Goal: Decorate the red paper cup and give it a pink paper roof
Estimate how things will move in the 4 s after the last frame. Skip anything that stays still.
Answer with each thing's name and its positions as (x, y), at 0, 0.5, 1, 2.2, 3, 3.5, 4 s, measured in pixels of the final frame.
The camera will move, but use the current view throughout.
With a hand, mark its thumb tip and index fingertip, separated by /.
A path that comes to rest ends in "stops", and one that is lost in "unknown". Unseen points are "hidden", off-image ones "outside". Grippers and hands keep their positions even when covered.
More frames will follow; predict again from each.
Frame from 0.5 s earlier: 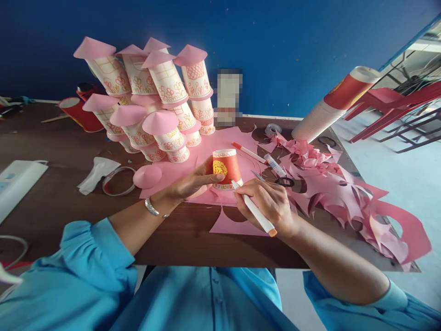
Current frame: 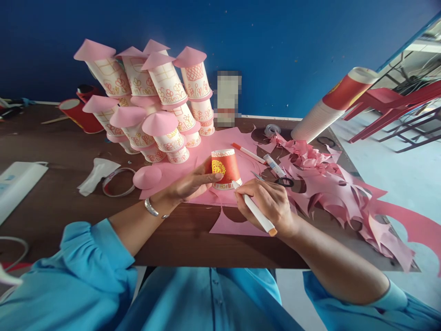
left hand: (224, 177)/(231, 158) (224, 176)/(232, 159) (224, 177)/(232, 160) (221, 180)/(232, 166) (217, 173)/(227, 165) (225, 187)/(233, 164) (224, 186)/(228, 171)
right hand: (240, 190)/(238, 196) (240, 188)/(238, 195) (239, 191)/(237, 196) (236, 191)/(236, 197) (236, 195)/(234, 197) (233, 200)/(233, 202) (235, 195)/(234, 199)

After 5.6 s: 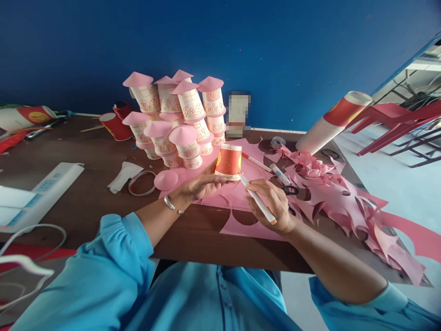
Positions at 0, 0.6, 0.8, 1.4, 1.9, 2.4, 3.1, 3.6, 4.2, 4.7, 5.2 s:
white craft knife with orange end: (260, 201) (254, 200) (254, 206) (252, 201) (252, 202) (252, 200) (252, 200) (252, 200) (260, 193) stops
right hand: (247, 196)/(243, 188) (242, 191)/(240, 188) (241, 194)/(238, 192) (241, 192)/(238, 189) (241, 192)/(238, 188) (241, 191)/(237, 187) (239, 191)/(237, 188) (240, 190)/(238, 187) (247, 184)/(245, 180) stops

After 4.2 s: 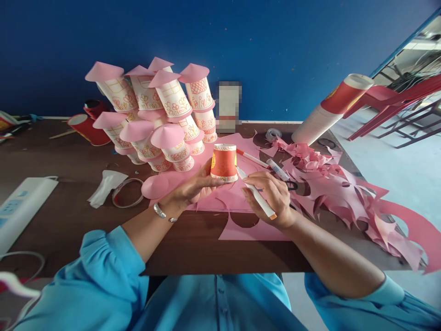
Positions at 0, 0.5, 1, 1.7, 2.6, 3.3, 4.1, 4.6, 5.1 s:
left hand: (228, 183)/(232, 161) (226, 185)/(232, 165) (227, 180)/(233, 161) (232, 186)/(235, 164) (233, 189)/(236, 164) (234, 190)/(236, 165) stops

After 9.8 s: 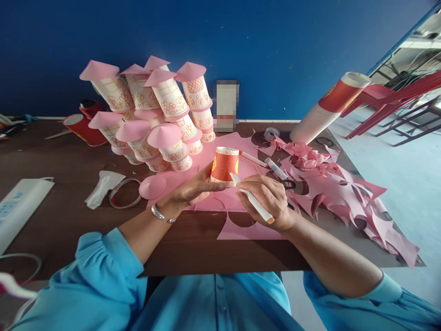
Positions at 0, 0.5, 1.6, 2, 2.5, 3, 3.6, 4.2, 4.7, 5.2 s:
white craft knife with orange end: (254, 200) (254, 200) (254, 200) (253, 200) (257, 199) (262, 206) (254, 204) (254, 201) (253, 200) (255, 210)
left hand: (229, 187)/(235, 159) (229, 187)/(235, 160) (229, 189)/(236, 162) (229, 188)/(236, 161) (229, 187)/(236, 165) (228, 186)/(233, 165) (234, 191)/(228, 167) stops

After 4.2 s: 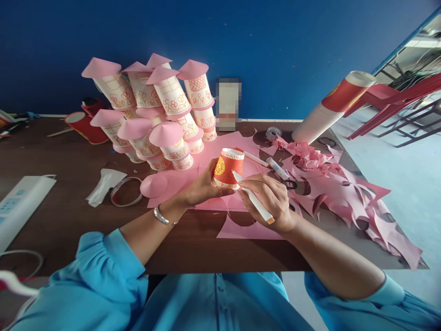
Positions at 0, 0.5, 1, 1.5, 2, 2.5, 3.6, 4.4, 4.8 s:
red paper cup with gold emblem: (229, 167) (231, 169) (229, 168) (225, 163) (225, 163) (225, 159) (226, 163) (224, 164) (224, 166)
white craft knife with orange end: (256, 200) (255, 199) (257, 209) (256, 209) (255, 208) (259, 199) (254, 203) stops
left hand: (238, 190)/(229, 167) (238, 193)/(230, 168) (236, 192)/(229, 166) (233, 185)/(230, 163) (232, 185)/(231, 162) (227, 181)/(231, 159) (231, 185)/(235, 167) (229, 187)/(233, 174) (230, 189)/(235, 178)
right hand: (242, 190)/(236, 184) (241, 190)/(236, 185) (240, 197)/(236, 194) (239, 197)/(237, 193) (239, 196)/(236, 193) (243, 191)/(240, 183) (238, 196)/(234, 186) stops

